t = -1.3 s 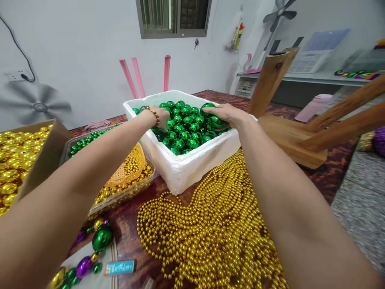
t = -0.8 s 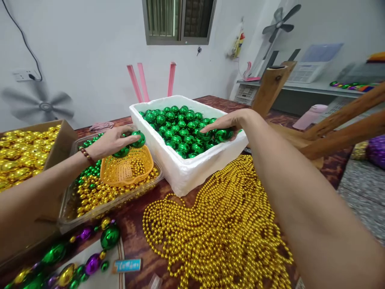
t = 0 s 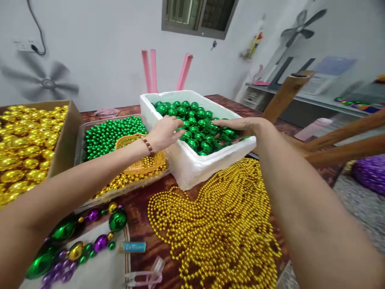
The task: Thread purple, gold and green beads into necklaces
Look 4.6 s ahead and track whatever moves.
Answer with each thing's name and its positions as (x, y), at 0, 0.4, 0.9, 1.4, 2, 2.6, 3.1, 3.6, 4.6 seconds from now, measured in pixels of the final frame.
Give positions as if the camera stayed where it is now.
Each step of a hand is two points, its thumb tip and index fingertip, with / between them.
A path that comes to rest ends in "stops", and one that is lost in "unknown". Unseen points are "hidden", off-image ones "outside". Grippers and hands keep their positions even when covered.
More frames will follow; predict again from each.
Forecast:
handful of large green beads: (230, 133) (235, 119) (246, 116) (144, 136) (147, 159) (139, 164) stops
large green bead: hidden hidden hidden (102, 169) (67, 260) outside outside outside outside
left hand: (184, 131)/(181, 131) (225, 144)/(225, 129) (206, 124)/(202, 116) (107, 183)/(107, 162) (95, 231)/(94, 214) outside outside outside outside
right hand: (210, 123)/(212, 129) (245, 106)/(231, 112) (257, 108)/(249, 107) (136, 154)/(144, 133) (126, 153)/(137, 145) outside outside outside outside

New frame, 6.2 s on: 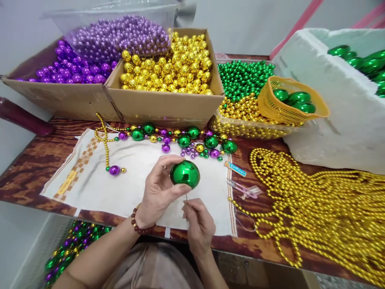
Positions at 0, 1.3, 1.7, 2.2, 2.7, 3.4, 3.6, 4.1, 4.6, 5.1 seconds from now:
large green bead: (185, 175) (174, 174) (176, 163) (184, 172) (191, 181) (211, 185) (209, 187) (197, 193) (194, 192) (195, 185)
long beading needle: (186, 197) (179, 194) (180, 186) (183, 192) (188, 165) (205, 169) (201, 170) (188, 179) (186, 179) hidden
small lilac bead: hidden hidden hidden hidden hidden hidden hidden (182, 157) (180, 159) (196, 171)
left hand: (188, 184)/(181, 160) (186, 181)/(176, 158) (174, 165)/(172, 148) (185, 183)/(181, 158) (191, 189)/(189, 166) (182, 158)/(186, 155) (184, 156)/(186, 155) (180, 154)/(183, 152) (178, 153)/(181, 155) (199, 165)/(198, 168)
right hand: (188, 206)/(183, 206) (181, 204)/(176, 204) (182, 203)/(178, 201) (184, 203)/(179, 201) (188, 197)/(184, 198) (207, 196)/(205, 200) (206, 199)/(203, 203) (201, 206)/(198, 210) (199, 206)/(196, 211) (192, 197)/(197, 193)

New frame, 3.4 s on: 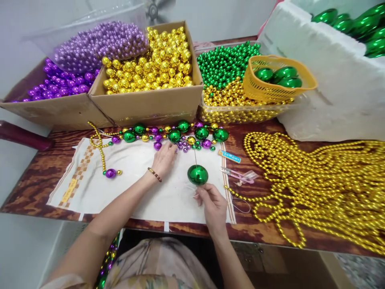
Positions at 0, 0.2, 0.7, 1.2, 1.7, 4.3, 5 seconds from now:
large green bead: (197, 174) (196, 177) (184, 183) (182, 183) (180, 176) (126, 164) (126, 164)
long beading needle: (196, 160) (192, 162) (180, 172) (178, 172) hidden (207, 161) (198, 159)
small lilac bead: hidden hidden (166, 151) (165, 153) (182, 163) (137, 174) (137, 174)
left hand: (175, 153)/(178, 149) (176, 151)/(178, 150) (166, 149)/(169, 147) (165, 148)/(168, 150) (184, 157)/(186, 160) (154, 79)/(154, 72) (186, 179)/(182, 160)
right hand: (199, 186)/(198, 190) (199, 190)/(197, 193) (193, 196)/(191, 201) (191, 197)/(190, 202) (182, 189)/(189, 184) (204, 181)/(200, 180) (192, 182)/(190, 176)

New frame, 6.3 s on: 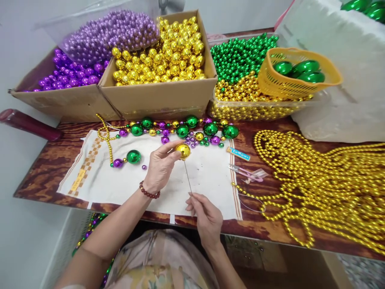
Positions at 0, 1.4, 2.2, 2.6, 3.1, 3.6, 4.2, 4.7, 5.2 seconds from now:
long beading needle: (188, 177) (223, 161) (220, 161) (222, 162) (197, 168) (196, 168) (194, 157) stops
large gold bead: (183, 151) (220, 179) (218, 181) (221, 181) (204, 183) (200, 181) stops
small green bead: hidden hidden hidden (208, 142) (189, 146) (192, 154) (197, 169) stops
large purple bead: (165, 140) (165, 140) (165, 140) (165, 140) (165, 140) (165, 140) (165, 140) (166, 141) (177, 149)
left hand: (182, 152)/(182, 142) (200, 146)/(201, 145) (206, 146)/(204, 147) (210, 145)/(209, 144) (188, 145)/(190, 142) (194, 157)/(194, 146) (165, 139)/(163, 139) (168, 139)/(163, 142) (181, 147)/(178, 143)
right hand: (193, 198)/(188, 195) (218, 191)/(216, 191) (217, 191)/(215, 192) (220, 193)/(218, 192) (211, 196)/(206, 195) (204, 192)/(201, 192) (200, 187)/(198, 188) (199, 190)/(197, 191) (200, 191)/(198, 191)

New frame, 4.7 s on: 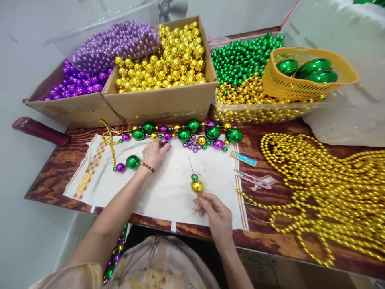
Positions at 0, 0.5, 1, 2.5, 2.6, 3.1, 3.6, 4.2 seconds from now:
long beading needle: (191, 165) (194, 165) (194, 169) (187, 172) (187, 173) (181, 174) (178, 168) (176, 169)
large gold bead: (197, 187) (199, 187) (199, 190) (191, 187) (191, 188) (183, 188) (183, 184) (178, 185)
small green bead: (194, 177) (196, 177) (196, 180) (188, 178) (189, 180) (182, 180) (180, 175) (177, 177)
large purple bead: (167, 145) (177, 154) (183, 154) (180, 158) (179, 160) (173, 158) (166, 154) (166, 153)
left hand: (169, 144)/(164, 146) (181, 153)/(178, 148) (184, 158)/(185, 144) (180, 162)/(179, 150) (179, 163)/(178, 151) (174, 162)/(172, 150) (167, 154)/(165, 146) (168, 154)/(168, 144)
right hand: (200, 197)/(198, 198) (201, 198)/(199, 198) (202, 201)/(199, 202) (193, 196)/(189, 198) (192, 195)/(189, 197) (184, 195)/(181, 197) (185, 190)/(183, 193) (179, 192)/(177, 197)

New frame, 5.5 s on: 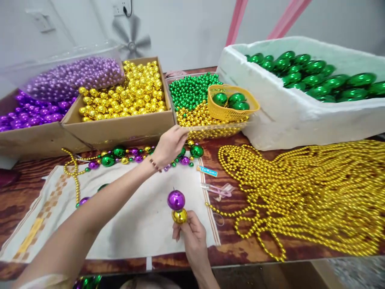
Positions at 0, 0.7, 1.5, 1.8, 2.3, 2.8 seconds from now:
long beading needle: (174, 189) (181, 184) (152, 174) (151, 174) (159, 188) (189, 197)
large gold bead: (179, 216) (186, 212) (165, 206) (164, 206) (159, 201) (158, 214)
small green bead: (178, 210) (185, 205) (161, 194) (161, 195) (158, 190) (168, 209)
large purple bead: (176, 200) (183, 195) (156, 183) (156, 183) (159, 180) (177, 205)
small gold bead: hidden hidden (142, 166) (141, 167) (159, 172) hidden
left hand: (186, 135)/(189, 134) (194, 117)/(199, 116) (140, 163)/(147, 161) (140, 164)/(147, 159) (158, 166)/(164, 167) (191, 197)/(189, 204)
right hand: (181, 217)/(177, 223) (187, 214)/(183, 221) (169, 214)/(169, 222) (168, 214)/(168, 222) (160, 208)/(162, 213) (194, 191)/(195, 192)

